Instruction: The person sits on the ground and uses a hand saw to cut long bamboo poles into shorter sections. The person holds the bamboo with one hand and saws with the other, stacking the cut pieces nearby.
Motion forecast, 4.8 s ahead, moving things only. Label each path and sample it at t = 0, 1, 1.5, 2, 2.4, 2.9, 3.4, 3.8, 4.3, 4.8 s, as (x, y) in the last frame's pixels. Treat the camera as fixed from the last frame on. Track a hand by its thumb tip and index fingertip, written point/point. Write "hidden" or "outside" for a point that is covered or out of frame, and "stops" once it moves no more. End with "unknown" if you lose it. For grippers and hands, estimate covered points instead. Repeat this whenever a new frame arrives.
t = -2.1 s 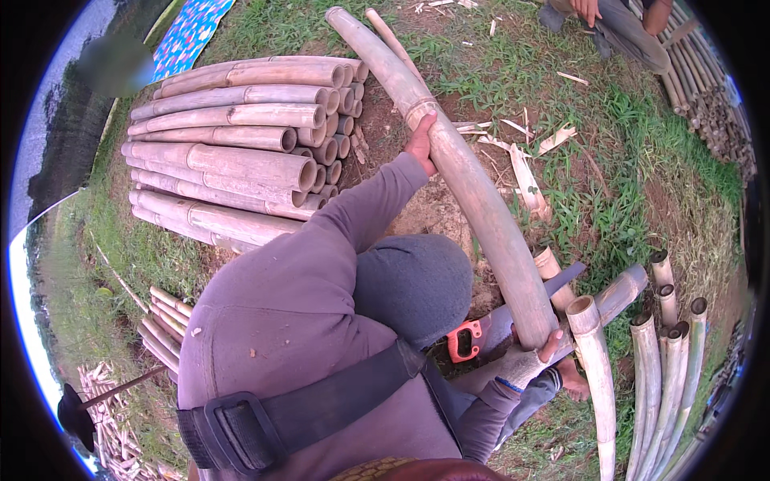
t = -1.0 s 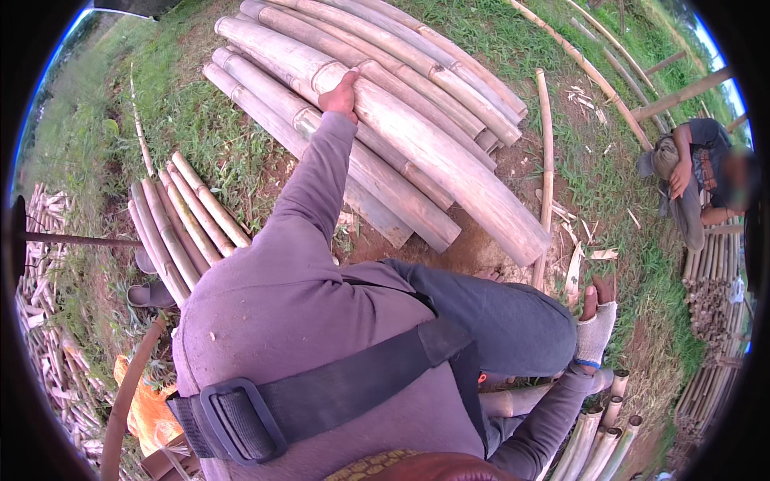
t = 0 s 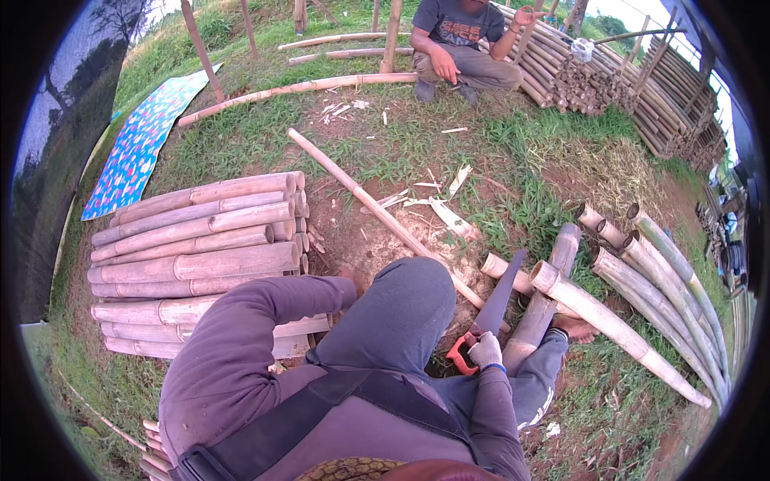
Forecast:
hand saw with orange handle: (492, 310) (494, 317) (495, 319) (490, 319) (492, 319) (497, 309) (589, 360) (570, 336) (572, 327) (565, 320)
left hand: (345, 316)/(346, 304) (300, 340)/(306, 326) (307, 341)/(319, 319) (318, 343)/(323, 341) (350, 269)/(359, 269) (472, 235)/(474, 228) (541, 284)/(530, 275) (529, 297)/(536, 271) (533, 304)/(539, 274) (530, 305)/(537, 276)
right hand: (467, 336)/(474, 338) (467, 338)/(475, 343) (471, 338)/(476, 335) (464, 344)/(471, 340) (452, 355)/(459, 351) (457, 349)/(462, 354) (547, 397)/(555, 400) (535, 385)/(550, 378) (535, 376)/(550, 370) (536, 375)/(550, 366)

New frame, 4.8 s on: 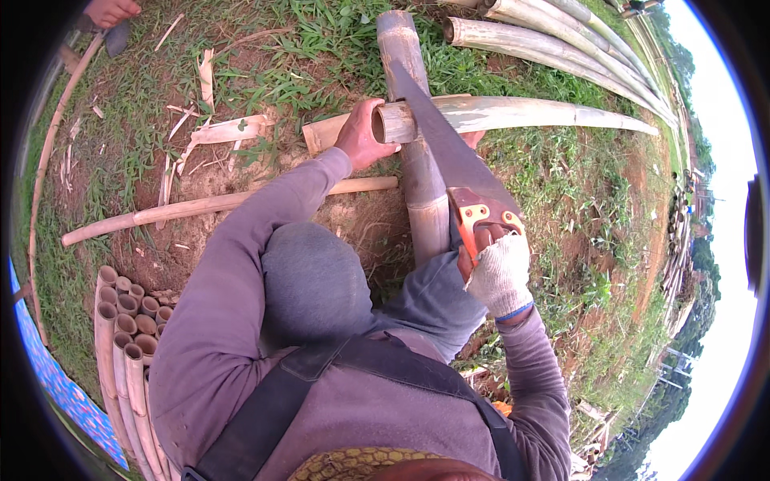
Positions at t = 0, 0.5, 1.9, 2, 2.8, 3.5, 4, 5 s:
hand saw with orange handle: (461, 171) (532, 267) (518, 265) stops
long pale bamboo pole: (535, 113) (481, 116) (288, 119) (288, 119) (332, 114) (242, 139) (246, 139) (307, 124)
thin bamboo measuring strip: (229, 202) (229, 202) (212, 203) (210, 208) (234, 240) (192, 237) (168, 201) (214, 161)
left hand: (394, 147)/(376, 103) (269, 149)/(264, 131) (255, 211)/(258, 194) (252, 207)/(255, 195) (270, 156)/(288, 97) (156, 203)/(151, 154) (221, 228)/(206, 192) (261, 166)/(250, 129)
right hand: (466, 252)/(477, 232) (507, 293)/(514, 294) (379, 216)/(380, 197) (365, 213)/(364, 187) (344, 249)/(355, 230) (369, 237)/(366, 214) (388, 181)/(387, 159) (408, 123)/(405, 98)

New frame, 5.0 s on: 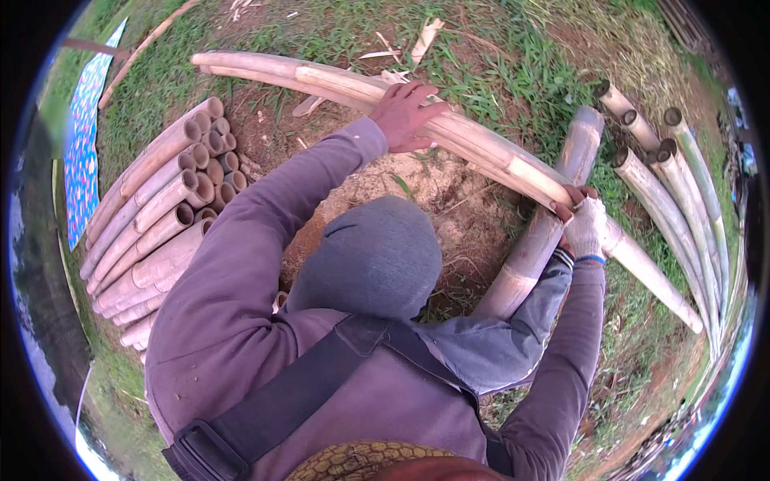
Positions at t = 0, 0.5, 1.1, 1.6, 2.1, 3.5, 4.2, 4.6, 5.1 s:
hand saw with orange handle: (541, 376) (541, 376) (499, 376) (504, 382) (588, 363) (558, 273) (591, 254) (582, 245) (586, 231)
long pale bamboo pole: (481, 144) (547, 188) (567, 200) (547, 186) (536, 181) (546, 189) (548, 193) (532, 178) (524, 173)
thin bamboo measuring strip: (385, 106) (453, 133) (479, 130) (438, 114) (427, 109) (412, 105) (334, 153) stops
left hand: (430, 144)/(446, 110) (477, 175)/(517, 140) (524, 194)/(557, 164) (475, 164)/(508, 133) (509, 161)/(516, 137) (500, 158)/(509, 136) (452, 202)/(475, 174) (469, 164)/(494, 127) (468, 164)/(497, 130)
right hand: (554, 208)/(565, 189) (567, 246)/(593, 237) (456, 370)/(457, 371) (461, 372)/(462, 374) (529, 375)/(533, 377) (513, 307)/(531, 299) (543, 275)/(560, 269) (538, 282)/(554, 275) (555, 261)/(569, 253)

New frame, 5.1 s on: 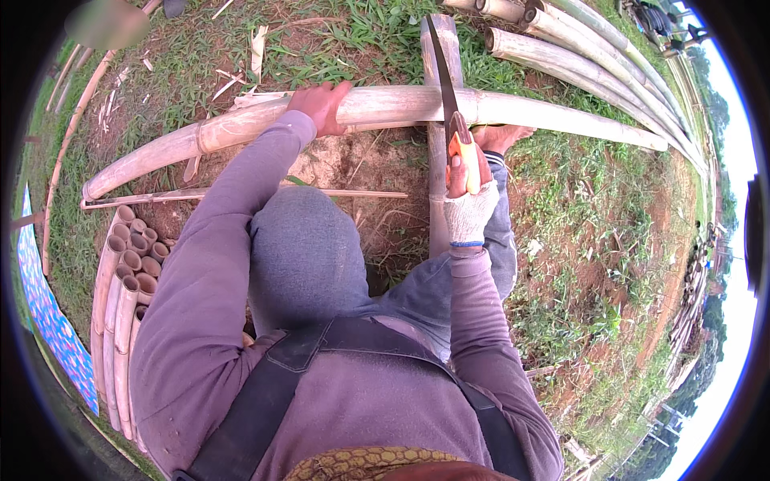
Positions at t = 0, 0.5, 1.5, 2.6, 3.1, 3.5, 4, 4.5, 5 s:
hand saw with orange handle: (452, 112) (454, 119) (448, 138) (439, 99) (441, 103) (429, 94) (434, 102) (437, 109) (450, 110)
long pale bamboo pole: (385, 105) (382, 105) (378, 106) (360, 106) (363, 112) stops
right hand: (458, 161)/(472, 146) (461, 179)/(472, 165) (459, 199)/(473, 184) (445, 156)/(459, 138) (448, 158)/(461, 142) (434, 149)/(450, 133) (541, 115)/(535, 104) (499, 125)/(515, 119) (441, 163)/(456, 146)

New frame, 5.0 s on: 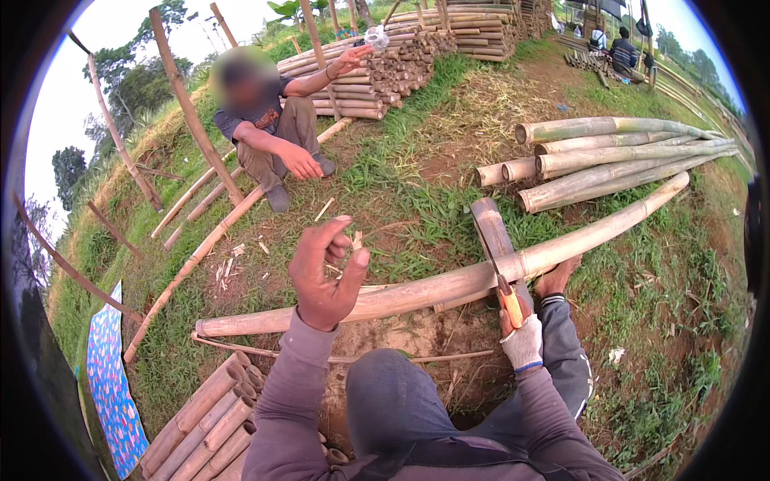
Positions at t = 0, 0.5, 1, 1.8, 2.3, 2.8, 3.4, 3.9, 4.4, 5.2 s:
long pale bamboo pole: (439, 289) (439, 289) (439, 289) (435, 288) (432, 289) (477, 274) (485, 269) (490, 268) (453, 283) (482, 275)
left hand: (362, 267)/(337, 234) (388, 349)/(393, 338) (363, 348)/(389, 341) (409, 318)/(404, 278) (409, 318)/(403, 281) (401, 316)/(397, 280) (400, 314)/(395, 277) (400, 313)/(396, 278) (412, 316)/(407, 280) (402, 315)/(399, 279)

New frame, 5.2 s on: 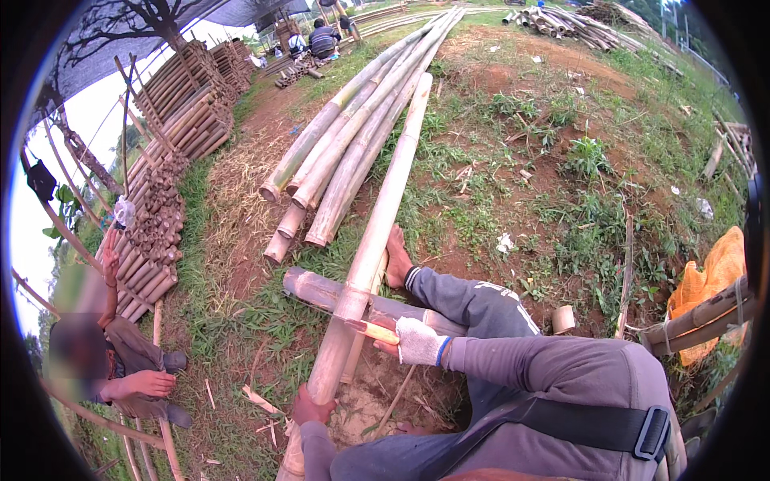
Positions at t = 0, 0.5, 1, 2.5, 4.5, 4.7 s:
right hand: (374, 348)/(370, 323) (371, 349)/(367, 323) (373, 348)/(370, 327) (373, 349)/(370, 328) (360, 343)/(359, 326) (356, 339)/(356, 325)

